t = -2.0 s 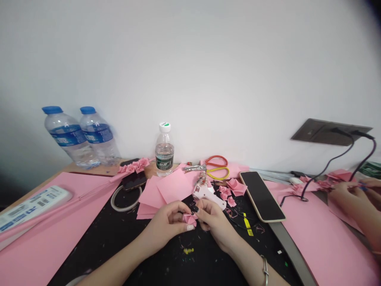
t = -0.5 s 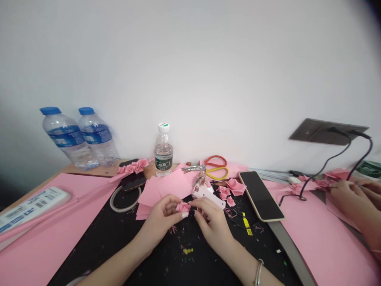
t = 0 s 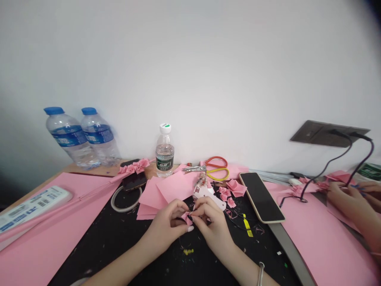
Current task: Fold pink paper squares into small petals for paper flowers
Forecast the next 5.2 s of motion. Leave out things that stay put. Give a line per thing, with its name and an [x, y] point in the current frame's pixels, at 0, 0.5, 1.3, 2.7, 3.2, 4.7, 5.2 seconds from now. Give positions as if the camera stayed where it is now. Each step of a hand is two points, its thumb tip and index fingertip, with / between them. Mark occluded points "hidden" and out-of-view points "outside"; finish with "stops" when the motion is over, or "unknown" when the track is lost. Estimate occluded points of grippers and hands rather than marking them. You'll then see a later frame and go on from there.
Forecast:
small pink paper flower: [188, 220] [190, 218] [191, 221] [188, 220] [190, 224] [187, 218] [186, 211]
left hand: [193, 228]/[189, 214] [194, 227]/[188, 216] [195, 229]/[191, 219] [192, 227]/[188, 218] [192, 232]/[190, 221] [191, 223]/[186, 215] [190, 217]/[187, 209]
right hand: [193, 214]/[193, 220] [195, 210]/[198, 217] [194, 210]/[202, 219] [194, 212]/[200, 218] [192, 211]/[199, 215] [197, 213]/[186, 215] [202, 209]/[191, 204]

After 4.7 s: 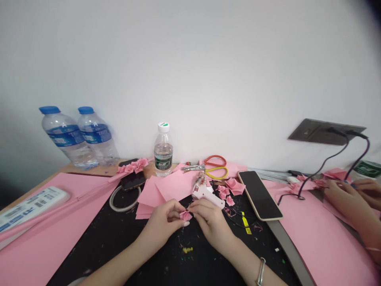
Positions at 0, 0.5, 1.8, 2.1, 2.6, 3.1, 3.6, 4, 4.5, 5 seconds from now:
left hand: [189, 222]/[185, 213] [189, 215]/[186, 207] [192, 225]/[189, 217] [192, 223]/[188, 214] [194, 223]/[191, 212] [194, 221]/[193, 215] [192, 228]/[191, 222] [192, 228]/[185, 219] stops
right hand: [196, 211]/[185, 214] [201, 207]/[190, 203] [191, 208]/[198, 214] [193, 208]/[198, 214] [193, 207]/[198, 212] [193, 207]/[198, 212] [191, 210]/[198, 216] [195, 211]/[194, 219] [194, 212]/[185, 212] [195, 213]/[187, 216]

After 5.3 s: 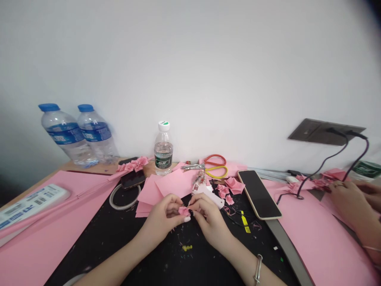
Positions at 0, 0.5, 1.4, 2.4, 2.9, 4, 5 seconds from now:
small pink paper flower: [185, 212] [185, 214] [186, 220] [186, 213] [184, 217] [185, 216] [186, 208]
left hand: [190, 218]/[183, 209] [191, 220]/[188, 215] [190, 227]/[186, 224] [190, 221]/[186, 216] [188, 222]/[185, 219] [188, 217]/[185, 218] [187, 206]/[187, 205]
right hand: [195, 211]/[189, 214] [194, 211]/[189, 208] [190, 213]/[194, 217] [197, 207]/[192, 204] [192, 213]/[185, 214] [194, 213]/[185, 214] [196, 213]/[187, 209]

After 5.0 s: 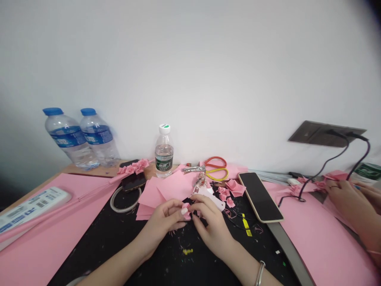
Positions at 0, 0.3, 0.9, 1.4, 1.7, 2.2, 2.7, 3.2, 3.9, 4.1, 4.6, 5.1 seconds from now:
small pink paper flower: [186, 211] [188, 212] [188, 213] [188, 215] [188, 217] [187, 220] [184, 217] [185, 219] [186, 222] [188, 218] [186, 213] [186, 213]
left hand: [188, 208]/[188, 207] [186, 208]/[188, 206] [188, 209]/[191, 206] [188, 210]/[193, 208] [188, 210]/[193, 208] [190, 212]/[196, 212] [188, 208]/[192, 207] [188, 210]/[188, 216] [187, 211]/[192, 222] [190, 215]/[195, 214] [190, 217]/[189, 208] [190, 216]/[190, 208]
right hand: [196, 215]/[188, 212] [195, 220]/[188, 211] [195, 219]/[187, 214] [196, 220]/[188, 215] [196, 220]/[190, 215] [196, 222]/[187, 217] [196, 224]/[186, 217] [195, 224]/[186, 217] [195, 226]/[186, 220] [194, 223]/[187, 217] [198, 213]/[192, 207] [198, 210]/[193, 207]

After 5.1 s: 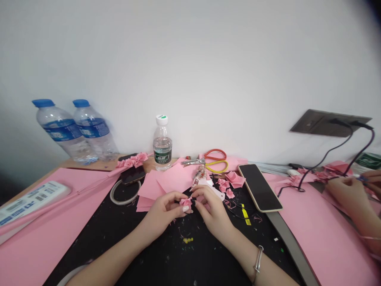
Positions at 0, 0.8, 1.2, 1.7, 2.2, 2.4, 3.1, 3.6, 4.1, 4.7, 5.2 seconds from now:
small pink paper flower: [186, 204] [182, 194] [179, 191] [175, 189] [175, 189] [175, 189] [175, 189] [177, 190] [184, 198] [187, 203] [187, 204]
white hot glue gun: [207, 183] [204, 183] [217, 175] [201, 188] [201, 188] [200, 188] [201, 192] [207, 181] [211, 181] stops
left hand: [189, 207]/[190, 200] [182, 195]/[181, 188] [181, 193]/[179, 185] [177, 191]/[175, 184] [177, 192]/[175, 184] [177, 192]/[175, 185] [177, 191]/[175, 185] [180, 192]/[177, 186] [187, 203]/[185, 194] [190, 209]/[189, 201] [190, 210]/[190, 204]
right hand: [197, 201]/[192, 198] [210, 193]/[209, 181] [213, 184]/[211, 176] [201, 196]/[198, 187] [201, 196]/[197, 188] [201, 197]/[196, 188] [200, 200]/[202, 199] [209, 188]/[212, 180] [200, 206]/[196, 192] [197, 206]/[197, 211] [197, 205]/[197, 211]

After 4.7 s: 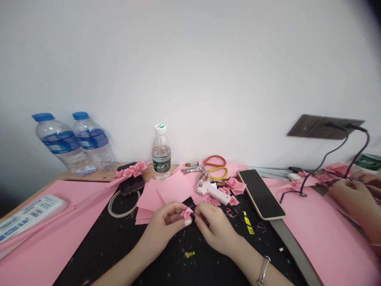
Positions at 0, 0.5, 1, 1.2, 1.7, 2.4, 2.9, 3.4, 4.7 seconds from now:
right hand: [197, 216]/[198, 222] [197, 216]/[198, 222] [197, 216]/[199, 223] [197, 215]/[199, 221] [196, 216]/[199, 222] [196, 216]/[199, 221] [197, 215]/[197, 220] [197, 216]/[198, 221] [196, 215]/[192, 214]

